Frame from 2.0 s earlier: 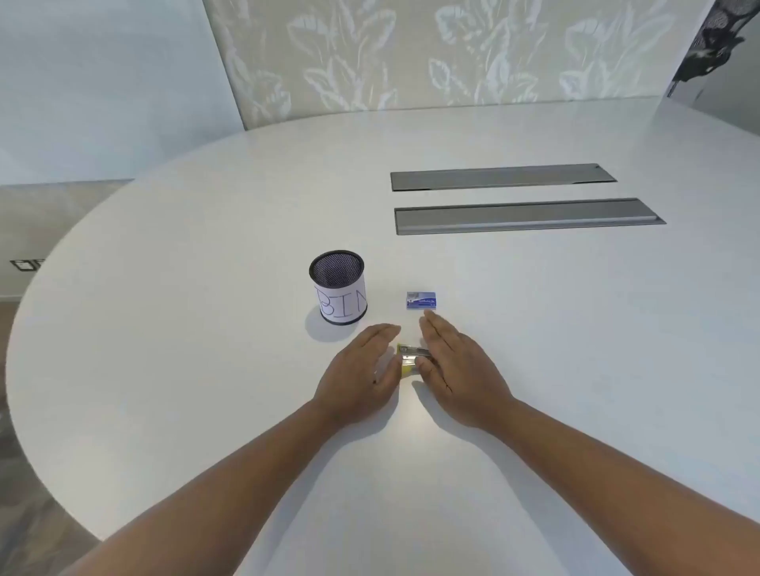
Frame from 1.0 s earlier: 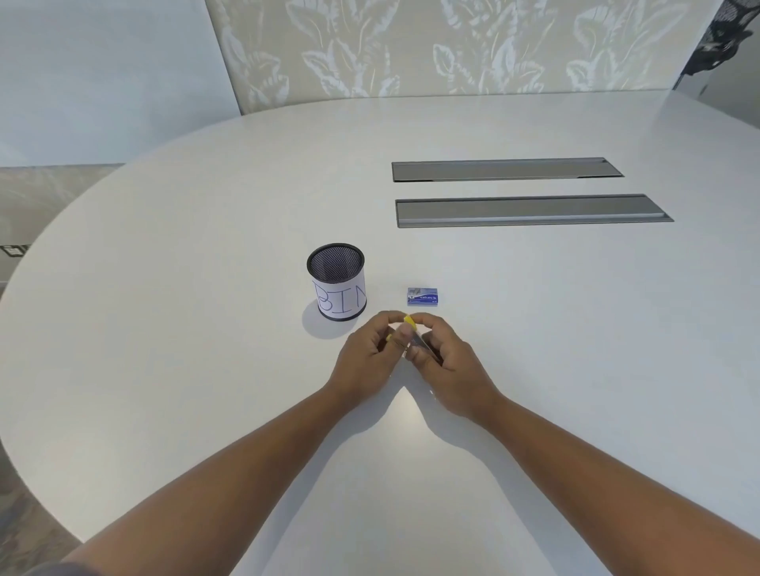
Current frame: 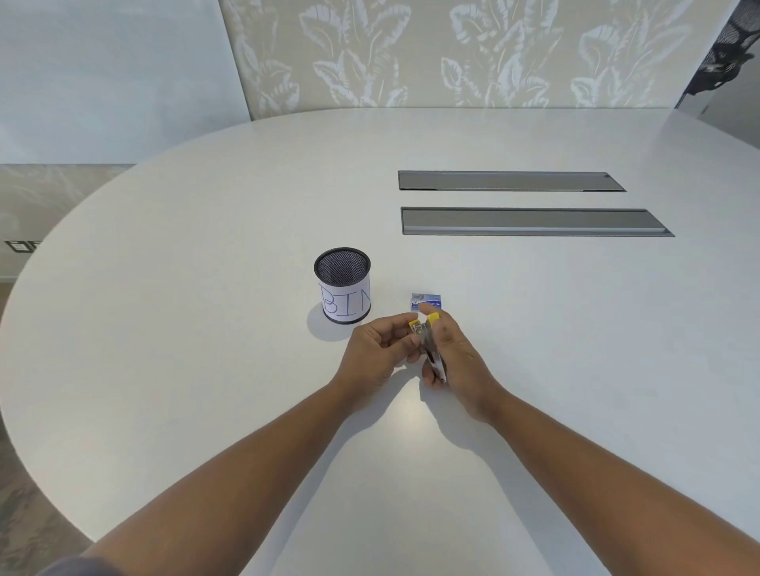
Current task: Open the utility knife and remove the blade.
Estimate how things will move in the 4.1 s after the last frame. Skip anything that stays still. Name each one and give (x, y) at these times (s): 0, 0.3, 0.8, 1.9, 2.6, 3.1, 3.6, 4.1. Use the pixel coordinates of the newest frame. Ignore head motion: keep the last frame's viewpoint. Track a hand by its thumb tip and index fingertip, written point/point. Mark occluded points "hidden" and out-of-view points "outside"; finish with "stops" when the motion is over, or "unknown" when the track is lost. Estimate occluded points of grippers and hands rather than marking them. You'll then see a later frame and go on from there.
small silver stapler with yellow tips: (431, 346) (431, 339) (416, 346) (410, 349) (413, 350) (416, 350) stops
left hand: (416, 340)/(420, 320) (402, 326)/(418, 319) (397, 331)/(424, 330) (400, 333)/(421, 342) (391, 335)/(411, 340) (390, 335)/(411, 343) (404, 340)/(417, 343) (404, 343)/(417, 339)
right hand: (434, 319)/(415, 311) (414, 336)/(416, 323) (403, 346)/(407, 340) (393, 350)/(422, 350) (390, 357)/(427, 362) (393, 351)/(431, 361) (399, 352)/(435, 361) (399, 353)/(434, 361)

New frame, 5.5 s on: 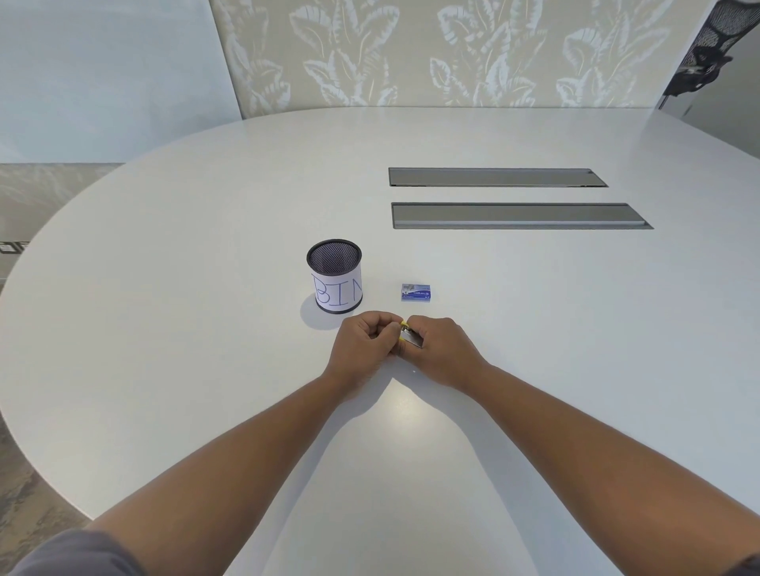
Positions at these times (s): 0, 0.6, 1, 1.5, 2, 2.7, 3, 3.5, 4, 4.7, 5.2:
small silver stapler with yellow tips: (411, 335) (442, 337) (444, 344) (442, 346) (434, 346) (412, 339) (400, 347) (413, 325) (417, 321) (418, 321) (410, 330)
left hand: (394, 328)/(403, 325) (394, 321)/(409, 321) (420, 330)/(425, 341) (417, 331)/(434, 336) (428, 345)/(433, 325) (408, 320)/(403, 328) (408, 317)/(406, 322) (422, 324)/(418, 324) (419, 320)/(416, 324) (415, 319)/(410, 324) (403, 291)/(409, 304)
right hand: (390, 339)/(426, 345) (435, 297)/(418, 323) (442, 303)/(418, 336) (438, 305)/(423, 342) (431, 293)/(405, 333) (409, 322)/(405, 315) (401, 337)/(401, 312) (414, 338)/(399, 311) (417, 323)/(409, 319) (417, 321)/(408, 323) (418, 333)/(418, 332)

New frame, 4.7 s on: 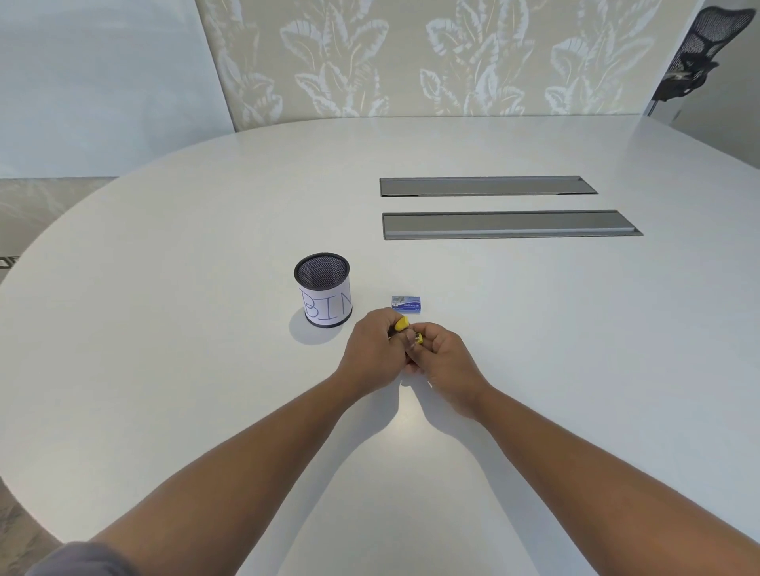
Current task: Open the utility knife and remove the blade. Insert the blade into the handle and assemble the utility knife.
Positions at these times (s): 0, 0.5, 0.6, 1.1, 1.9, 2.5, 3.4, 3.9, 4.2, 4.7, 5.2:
small silver stapler with yellow tips: (407, 335) (399, 344) (395, 349) (387, 361) (394, 356) (395, 364) (397, 378) stops
left hand: (404, 332)/(399, 338) (391, 304)/(397, 318) (384, 305)/(398, 315) (379, 312)/(383, 313) (383, 318)/(386, 317) (380, 334)/(393, 339) (377, 339)/(389, 310) (374, 339)/(396, 341) (378, 337)/(401, 333) (379, 338)/(405, 327) (381, 343)/(401, 332)
right hand: (406, 335)/(397, 337) (407, 347)/(407, 346) (408, 357)/(412, 354) (409, 383)/(393, 371) (410, 392)/(400, 380) (390, 395)/(404, 400) (395, 354)/(384, 333) (397, 354)/(392, 336) (399, 358)/(396, 345) (401, 350)/(394, 337) (399, 351)/(391, 342)

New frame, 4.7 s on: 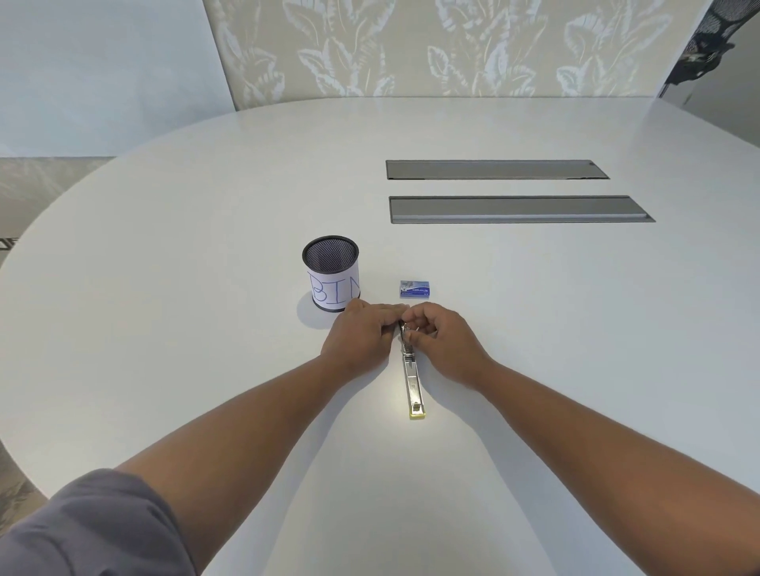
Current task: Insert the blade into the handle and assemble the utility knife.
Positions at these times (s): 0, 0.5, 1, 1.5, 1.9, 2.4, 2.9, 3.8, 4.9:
left hand: (387, 323)/(414, 312) (390, 327)/(409, 317) (387, 322)/(406, 304) (389, 320)/(400, 292) (391, 321)/(401, 294) (390, 320)/(401, 295) (390, 319)/(401, 295) (387, 322)/(408, 306) (389, 322)/(400, 315)
right hand: (410, 335)/(404, 322) (409, 336)/(401, 327) (405, 353)/(405, 344) (419, 315)/(398, 306) (424, 322)/(404, 310) (423, 332)/(419, 332) (425, 332)/(409, 335) (414, 329)/(416, 332) (418, 326)/(418, 320)

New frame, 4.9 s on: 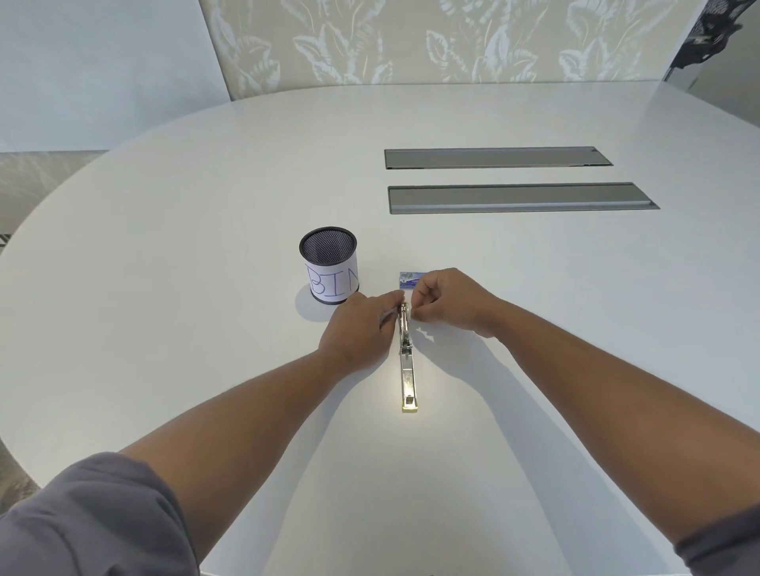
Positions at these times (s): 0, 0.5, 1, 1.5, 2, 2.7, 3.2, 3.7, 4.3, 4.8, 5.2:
short silver strip of staples: (413, 315) (422, 320) (421, 316) (428, 321) hidden hidden hidden hidden hidden hidden hidden
left hand: (389, 314)/(400, 307) (391, 312)/(401, 293) (389, 315)/(401, 288) (412, 299)/(415, 297) (431, 324)/(433, 315) (392, 253)/(398, 247) (329, 250)/(338, 248) (398, 289)/(411, 286) (386, 316)/(402, 308) (385, 323)/(403, 299) (389, 293)/(399, 275)
right hand: (418, 318)/(418, 312) (426, 323)/(427, 321) (429, 314)/(421, 315) (451, 331)/(442, 330) (457, 332)/(445, 328) (393, 331)/(396, 329) (398, 333)/(399, 331) (399, 334)/(399, 329) (400, 342)/(404, 338) (401, 347)/(403, 342) (431, 306)/(426, 296)

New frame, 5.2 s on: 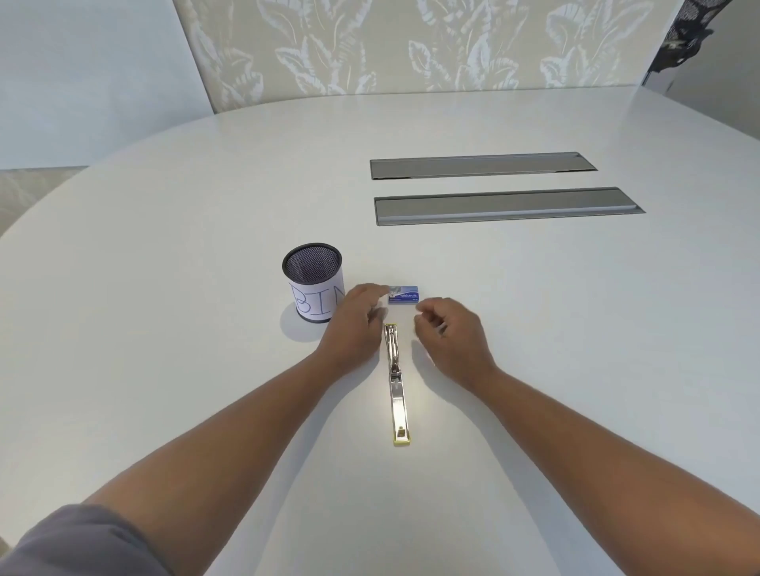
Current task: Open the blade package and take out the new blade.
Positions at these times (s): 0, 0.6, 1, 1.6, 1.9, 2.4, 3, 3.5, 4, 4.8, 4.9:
left hand: (377, 309)/(387, 290) (412, 300)/(404, 280) (408, 300)/(406, 288) stops
right hand: (420, 322)/(415, 311) (419, 301)/(414, 285) (420, 300)/(419, 285) (431, 301)/(426, 295) (428, 303)/(423, 285) (436, 293)/(427, 294) (432, 293)/(429, 294) stops

